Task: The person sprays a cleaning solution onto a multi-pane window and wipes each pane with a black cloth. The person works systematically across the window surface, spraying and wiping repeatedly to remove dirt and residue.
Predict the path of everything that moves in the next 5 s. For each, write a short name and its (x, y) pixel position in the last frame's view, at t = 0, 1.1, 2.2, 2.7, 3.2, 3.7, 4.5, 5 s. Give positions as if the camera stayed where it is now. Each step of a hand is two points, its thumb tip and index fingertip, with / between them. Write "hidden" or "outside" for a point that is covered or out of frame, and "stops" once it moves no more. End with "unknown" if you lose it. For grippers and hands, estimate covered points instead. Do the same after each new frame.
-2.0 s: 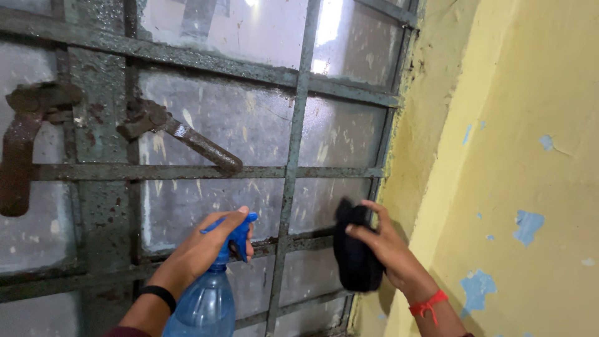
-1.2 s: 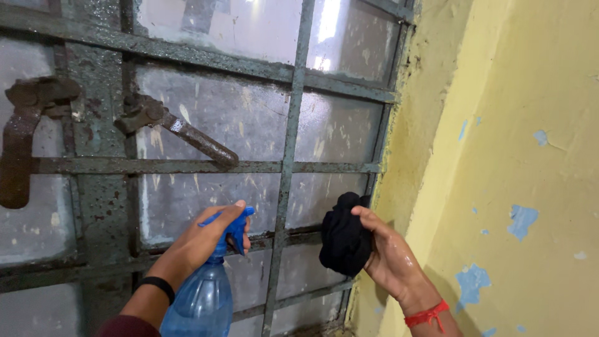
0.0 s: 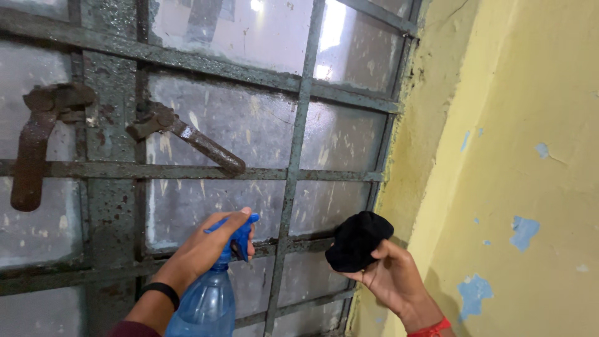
black cloth: (358, 242) (322, 216) (354, 215) (363, 209) (356, 213) (351, 211) (321, 217) (323, 219)
left hand: (247, 207)/(251, 236) (245, 206)/(250, 232) (247, 207)/(252, 233) (245, 205)/(250, 230) (244, 204)/(251, 227) (243, 204)/(248, 231) (241, 204)/(247, 232) (235, 200)/(242, 226)
right hand: (375, 240)/(351, 224) (316, 228)/(335, 197) (343, 214)/(359, 189) (347, 215)/(358, 189) (343, 216)/(357, 193) (333, 214)/(357, 193) (311, 224)/(332, 203) (313, 226)/(333, 206)

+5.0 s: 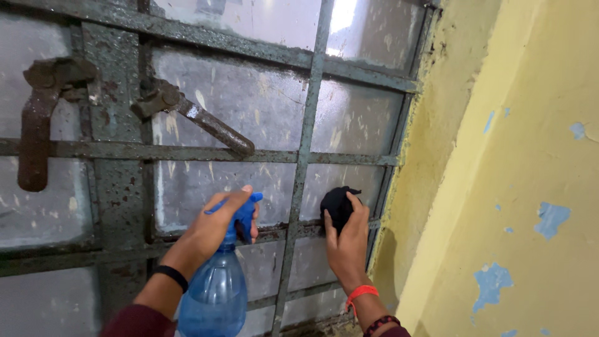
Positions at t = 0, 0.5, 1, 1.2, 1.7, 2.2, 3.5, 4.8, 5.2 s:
blue spray bottle: (220, 269) (222, 267) (223, 268) (224, 270) (226, 270) (225, 273) (221, 273) outside outside
black cloth: (338, 207) (338, 207) (339, 209) (339, 210) (341, 210) (340, 213) (339, 213) (233, 197) (235, 194)
left hand: (248, 187)/(255, 214) (248, 186)/(256, 211) (251, 188)/(254, 207) (252, 190)/(257, 208) (253, 190)/(259, 205) (256, 189)/(262, 216) (253, 189)/(257, 217) (114, 245)/(120, 259) (92, 241)/(105, 268)
right hand: (328, 214)/(349, 194) (330, 214)/(350, 193) (330, 215)/(350, 194) (330, 215)/(351, 195) (331, 215)/(354, 198) (330, 216)/(355, 200) (329, 219)/(354, 204) (229, 213)/(242, 177) (222, 208)/(244, 177)

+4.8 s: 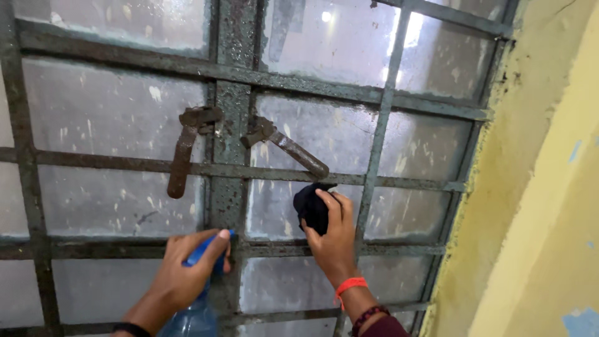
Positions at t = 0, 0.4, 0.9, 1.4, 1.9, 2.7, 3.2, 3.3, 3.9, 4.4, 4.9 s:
blue spray bottle: (195, 301) (186, 301) (189, 305) (194, 305) (196, 307) (212, 309) (260, 329) (260, 329) outside outside outside
black cloth: (313, 206) (314, 204) (301, 215) (250, 227) (264, 219) (324, 269) (317, 282) (316, 284) (312, 287) stops
left hand: (226, 235)/(226, 247) (215, 230)/(219, 252) (216, 231)/(219, 251) (221, 233)/(224, 246) (226, 235)/(227, 248) (231, 255)/(222, 250) (275, 312)/(261, 302) (276, 312)/(262, 301) (275, 317)/(265, 308) (278, 332)/(267, 327) (272, 330)/(266, 328)
right hand: (308, 219)/(321, 190) (303, 215)/(323, 190) (295, 229)/(310, 202) (269, 237)/(248, 205) (278, 232)/(265, 197) (316, 267)/(340, 250) (315, 299)/(330, 273) (313, 300)/(330, 275) (308, 302)/(325, 278) stops

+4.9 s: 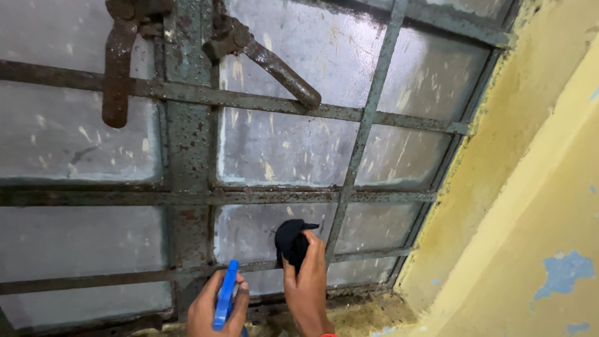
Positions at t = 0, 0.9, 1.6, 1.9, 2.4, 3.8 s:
blue spray bottle: (226, 304) (224, 307) (227, 323) stops
black cloth: (292, 242) (287, 240) (262, 241) (264, 246) stops
left hand: (245, 284)/(237, 282) (241, 287)/(236, 283) (242, 284)/(237, 277) (242, 285)/(239, 278) (242, 288)/(239, 282) (254, 305)/(209, 274)
right hand: (288, 254)/(304, 230) (275, 257)/(293, 228) (264, 259)/(266, 228) (265, 264)/(269, 231) (264, 263)/(274, 233) (268, 266)/(276, 235)

